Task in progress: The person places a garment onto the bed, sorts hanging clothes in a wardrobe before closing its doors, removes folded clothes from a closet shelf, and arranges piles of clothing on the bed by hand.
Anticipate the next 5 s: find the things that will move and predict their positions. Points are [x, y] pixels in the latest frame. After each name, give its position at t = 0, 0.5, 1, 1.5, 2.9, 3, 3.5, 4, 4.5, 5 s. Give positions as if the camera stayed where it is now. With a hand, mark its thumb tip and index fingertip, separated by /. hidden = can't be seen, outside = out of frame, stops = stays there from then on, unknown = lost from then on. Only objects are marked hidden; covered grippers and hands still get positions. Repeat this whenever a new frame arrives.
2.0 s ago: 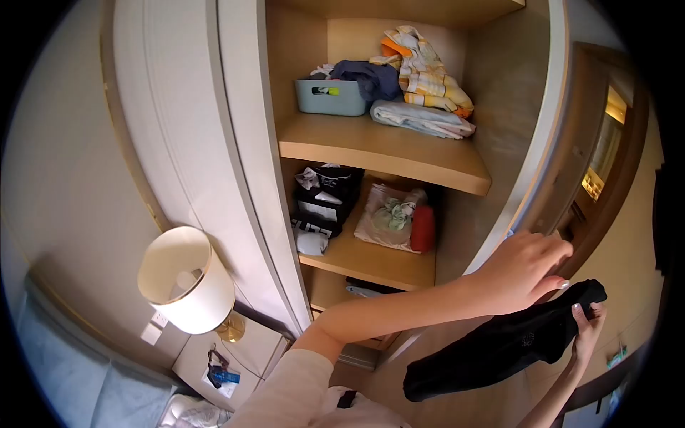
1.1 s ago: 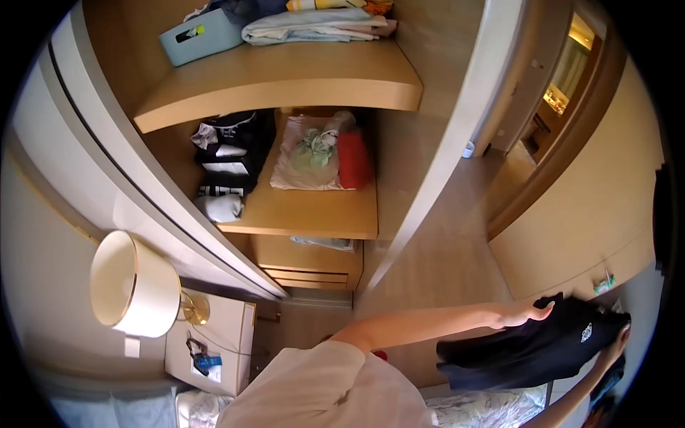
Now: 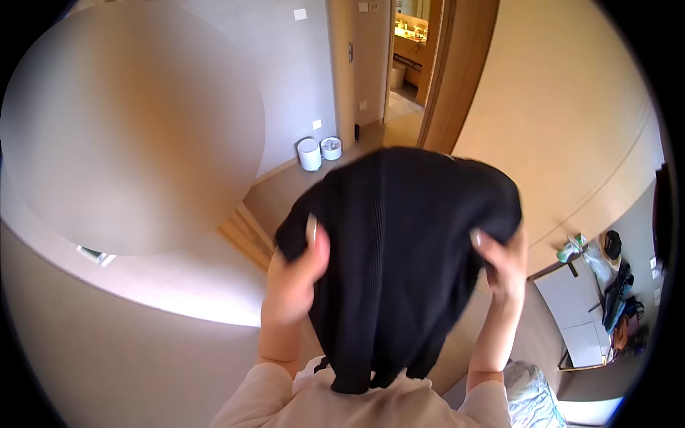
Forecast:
black tank top with white logo: [396, 251] [294, 108] [260, 112] [203, 145] [417, 65] [428, 65] [472, 68] [493, 60] [522, 70] [549, 77]
left hand: [314, 233]/[326, 205] [267, 101]/[281, 102] [228, 109]/[231, 115] [173, 171]/[172, 175] [393, 64]/[394, 63] [404, 64]/[405, 64] [456, 66]/[457, 62] [479, 57]/[478, 56] [512, 65]/[512, 65] [538, 71]/[537, 72]
right hand: [480, 230]/[484, 193] [345, 113]/[341, 111] [281, 110]/[281, 99] [215, 119]/[210, 119] [460, 85]/[463, 82] [465, 84]/[467, 82] [494, 88]/[502, 87] [510, 77]/[512, 75] [537, 88]/[538, 87] [560, 94]/[561, 94]

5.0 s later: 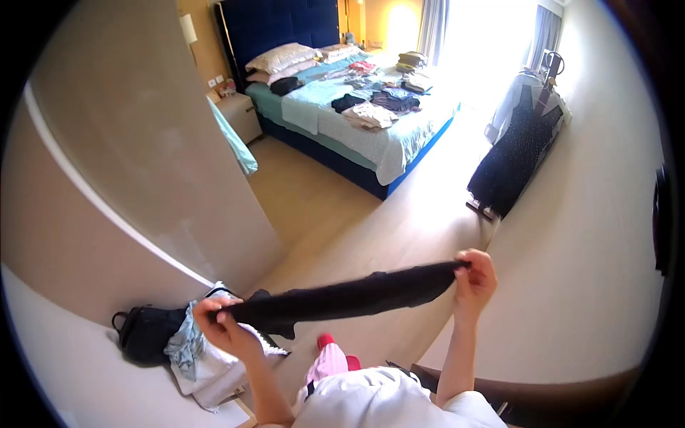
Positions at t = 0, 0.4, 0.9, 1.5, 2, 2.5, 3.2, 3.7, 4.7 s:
black tank top with white logo: [342, 299] [354, 163] [381, 132] [354, 85] [371, 92] [371, 104] [372, 109] stops
navy Balenciaga sweatshirt: hidden hidden [210, 80] [210, 80] [210, 80] [210, 80] [210, 80] [210, 80] [177, 75]
left hand: [218, 308]/[216, 302] [286, 121]/[280, 121] [338, 106]/[336, 99] [323, 66]/[322, 63] [348, 72]/[348, 70] [344, 100]/[347, 98] [344, 69]/[354, 64] unknown
right hand: [453, 263]/[462, 254] [437, 142]/[440, 138] [423, 107]/[427, 104] [384, 69]/[387, 68] [398, 83]/[399, 81] [386, 116]/[388, 112] [350, 58]/[362, 61] unknown

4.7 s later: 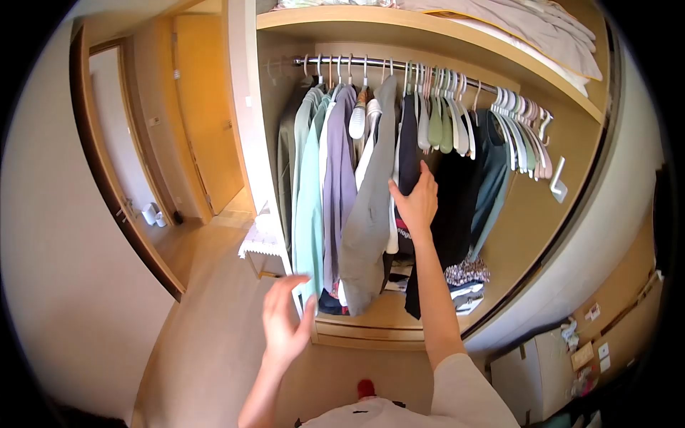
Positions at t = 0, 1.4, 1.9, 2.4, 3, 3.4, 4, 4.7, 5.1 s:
gray jacket: [369, 209] [423, 195] [448, 232] [453, 243] [441, 217] [441, 217] [335, 195] [373, 207] [387, 182]
lavender jacket with lettering: [338, 182] [338, 182] [329, 201] [318, 204] [352, 228] [344, 177] stops
white shirt: [366, 160] [366, 160] [405, 198] [413, 213] [398, 123] stops
navy Balenciaga sweatshirt: [408, 160] [465, 156] [465, 156] [465, 156] [465, 156] [465, 156] [388, 197] [403, 196] [409, 186]
black long-sleeved top: [455, 214] [455, 214] [455, 214] [455, 214] [455, 214] [461, 194] [455, 224] [432, 229] [393, 220]
gray-teal top: [490, 182] [490, 182] [490, 182] [490, 182] [490, 182] [490, 182] [490, 182] [466, 198] [447, 201]
left hand: [308, 300]/[302, 283] [411, 227]/[409, 218] [300, 201]/[296, 195] [269, 203]/[269, 196] [367, 194]/[360, 174] [467, 229]/[469, 218] [389, 228]/[391, 209] [423, 237]/[423, 223] [421, 275]/[421, 262]
right hand: [395, 180]/[424, 159] [419, 169]/[426, 158] [429, 171]/[435, 172] [441, 173]/[442, 166] [436, 206]/[426, 191] [408, 246]/[410, 231] [484, 249]/[496, 239] [458, 211]/[451, 212] [416, 230]/[411, 219]

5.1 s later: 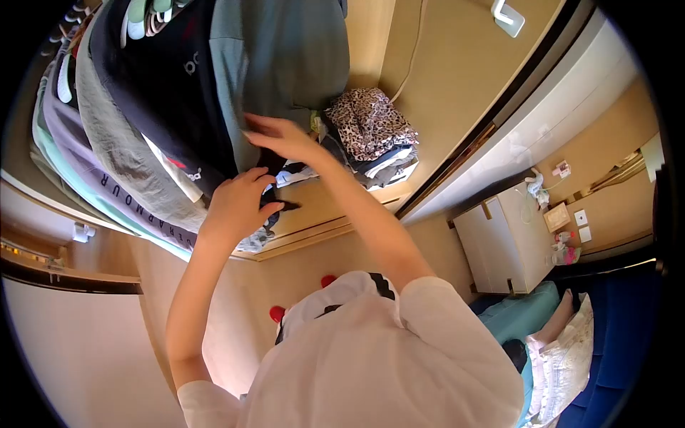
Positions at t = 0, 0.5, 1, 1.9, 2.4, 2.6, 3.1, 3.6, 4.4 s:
gray jacket: [118, 144] [118, 144] [118, 144] [118, 144] [120, 95] [121, 105] [137, 128] [137, 128] [161, 68]
navy Balenciaga sweatshirt: [166, 96] [169, 68] [169, 68] [169, 68] [169, 68] [169, 68] [201, 46] [224, 30] [280, 37]
black long-sleeved top: [219, 128] [282, 83] [278, 78] [289, 53] [302, 86] stops
gray-teal top: [273, 70] [315, 20] outside [373, 21] outside outside [372, 10] stops
left hand: [277, 205]/[273, 181] [337, 241]/[347, 210] [277, 169]/[264, 133] [309, 186]/[307, 155] [199, 146]/[161, 127] [199, 152]/[166, 138] [306, 143]/[298, 137] [336, 200]/[321, 180] [300, 138]/[285, 153]
right hand: [247, 134]/[245, 114] [289, 97]/[289, 84] [280, 53]/[300, 1] [380, 44]/[386, 36] [371, 43]/[365, 30] [351, 58]/[345, 48] [289, 98]/[294, 67] [323, 82]/[337, 88] [337, 79]/[343, 72]

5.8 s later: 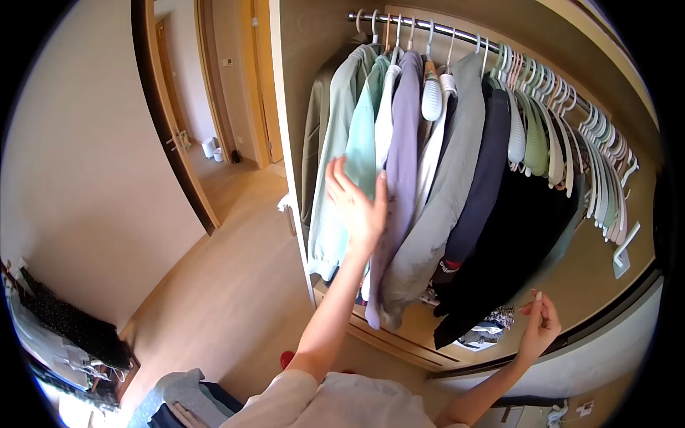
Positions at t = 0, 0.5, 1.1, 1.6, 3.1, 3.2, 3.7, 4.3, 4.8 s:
gray jacket: [439, 203] [439, 203] [436, 216] [427, 178] [445, 226] stops
lavender jacket with lettering: [401, 177] [415, 170] [416, 159] [404, 121] [456, 234] stops
black long-sleeved top: [508, 246] [508, 246] [508, 246] [508, 246] [482, 232] [463, 212] [388, 178] [417, 231] [417, 231]
gray-teal top: [562, 241] [562, 241] [562, 241] [562, 241] [562, 241] [544, 262] [470, 194] [486, 238] [486, 238]
mint green jacket: [362, 144] [385, 145] [390, 164] [377, 142] [437, 213] stops
pale sage green jacket: [335, 160] [335, 160] [375, 163] [368, 180] hidden hidden hidden hidden hidden
left hand: [386, 171]/[359, 158] [397, 186]/[374, 160] [394, 224]/[388, 219] [402, 257]/[398, 245] [514, 313]/[529, 303] [501, 305]/[523, 291] [426, 212]/[442, 198] [469, 356]/[474, 347] [564, 402]/[574, 385]
right hand: [538, 295]/[535, 289] [534, 292]/[532, 286] [517, 281]/[516, 273] [446, 276]/[443, 269] [543, 374]/[555, 361] [544, 393]/[555, 380] outside [547, 405]/[552, 396] [599, 383]/[617, 370]

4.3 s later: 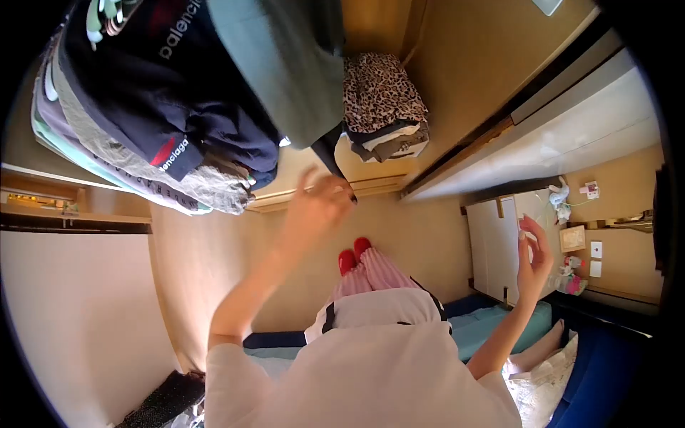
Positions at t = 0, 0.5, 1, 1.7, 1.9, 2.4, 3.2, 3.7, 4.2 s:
glossy sliding wardrobe door: [557, 139] [557, 139] [588, 136] [608, 86] [602, 43] [517, 14] [601, 89] [599, 73] [470, 16]
left hand: [346, 205]/[346, 191] [547, 233]/[555, 204] [530, 138]/[514, 127] [520, 138]/[503, 123] [504, 138]/[485, 120] [366, 142]/[352, 129] [561, 142]/[583, 120] [526, 136]/[550, 106] [462, 141]/[493, 101]
right hand: [523, 233]/[525, 216] [598, 190]/[621, 175] [554, 118]/[557, 105] [545, 126]/[548, 118] [532, 126]/[534, 116] [571, 167]/[571, 169] [591, 151]/[613, 126] [598, 158]/[619, 137] [576, 145]/[595, 124]

